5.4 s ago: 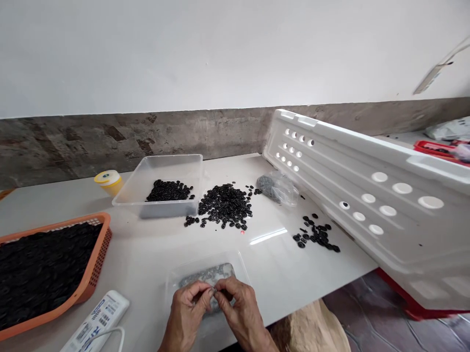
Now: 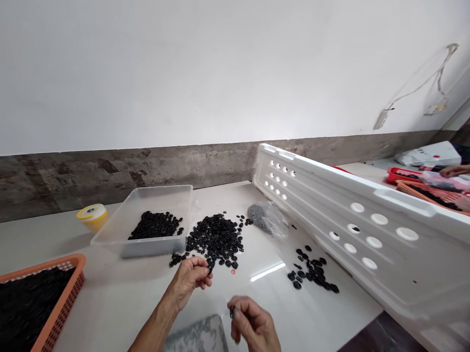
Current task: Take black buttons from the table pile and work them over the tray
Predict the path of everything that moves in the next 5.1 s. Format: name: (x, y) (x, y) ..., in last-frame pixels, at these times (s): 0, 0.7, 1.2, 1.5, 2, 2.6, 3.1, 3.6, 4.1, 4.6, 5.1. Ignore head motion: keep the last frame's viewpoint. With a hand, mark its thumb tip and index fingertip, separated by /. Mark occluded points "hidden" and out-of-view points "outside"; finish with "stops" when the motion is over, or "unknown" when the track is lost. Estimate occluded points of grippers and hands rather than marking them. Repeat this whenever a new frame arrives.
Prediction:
black button: (232, 312) (196, 349) outside outside outside outside outside outside outside outside outside
black button: (210, 271) (184, 351) outside outside outside outside outside outside outside outside outside
left hand: (210, 264)/(209, 268) outside/(187, 348) outside/(175, 342) outside outside outside outside outside outside outside outside
right hand: (233, 307)/(229, 316) (198, 343)/(192, 347) (185, 351)/outside outside outside outside outside outside outside outside outside

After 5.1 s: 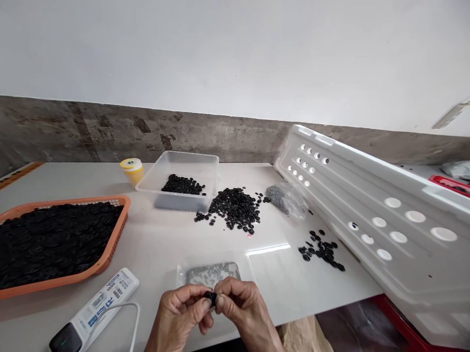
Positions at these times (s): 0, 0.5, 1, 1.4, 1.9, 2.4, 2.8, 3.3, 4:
black button: (212, 298) (217, 301) (219, 310) (219, 317) (225, 332) (227, 332) (225, 330) (216, 296) (222, 307)
black button: (209, 298) (215, 301) (216, 311) (217, 317) (223, 332) (225, 332) (224, 330) (215, 296) (221, 307)
left hand: (213, 297)/(216, 295) (219, 298)/(228, 298) (213, 315)/(219, 292) (220, 313)/(225, 319) (229, 326)/(232, 344) (236, 327)/outside (231, 326)/outside (217, 294)/(221, 294) (221, 301)/(219, 325)
right hand: (217, 296)/(217, 312) (221, 299)/(221, 311) (225, 309)/(225, 320) (225, 320)/(223, 312) (228, 337)/(227, 325) (224, 340)/(228, 326) (221, 338)/(226, 329) (232, 302)/(220, 296) (218, 319)/(217, 319)

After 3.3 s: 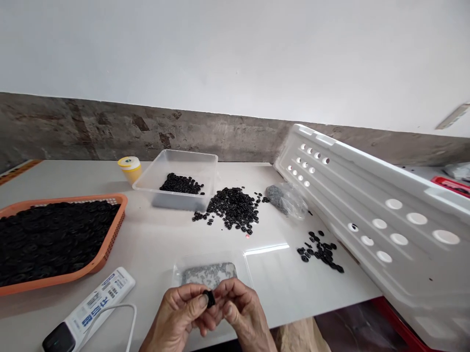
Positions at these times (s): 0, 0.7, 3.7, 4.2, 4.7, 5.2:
black button: (210, 298) (216, 310) (210, 320) (211, 318) (211, 320) (211, 331)
black button: (209, 298) (216, 310) (210, 320) (210, 318) (210, 320) (209, 332)
left hand: (211, 297)/(215, 296) (216, 304)/(213, 328) unknown
right hand: (226, 305)/(215, 298) (212, 322)/(211, 321) (219, 316)/(212, 320) (219, 316)/(214, 319) (216, 324)/(212, 315) (212, 339)/(215, 318)

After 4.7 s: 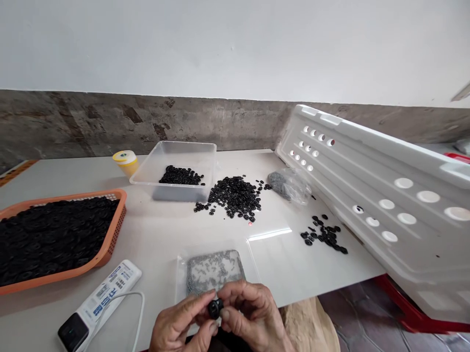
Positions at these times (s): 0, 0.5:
black button: (216, 308) (216, 318)
black button: (214, 308) (214, 319)
left hand: (215, 319)/(214, 293) (207, 326)/(222, 305)
right hand: (221, 311)/(217, 303) (217, 326)/(220, 305)

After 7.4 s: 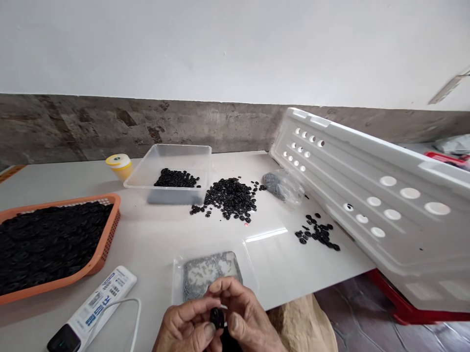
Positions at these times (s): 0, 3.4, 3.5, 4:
right hand: (235, 323)/(213, 294) (223, 213)/(224, 210) (222, 213)/(222, 210) (230, 215)/(229, 219)

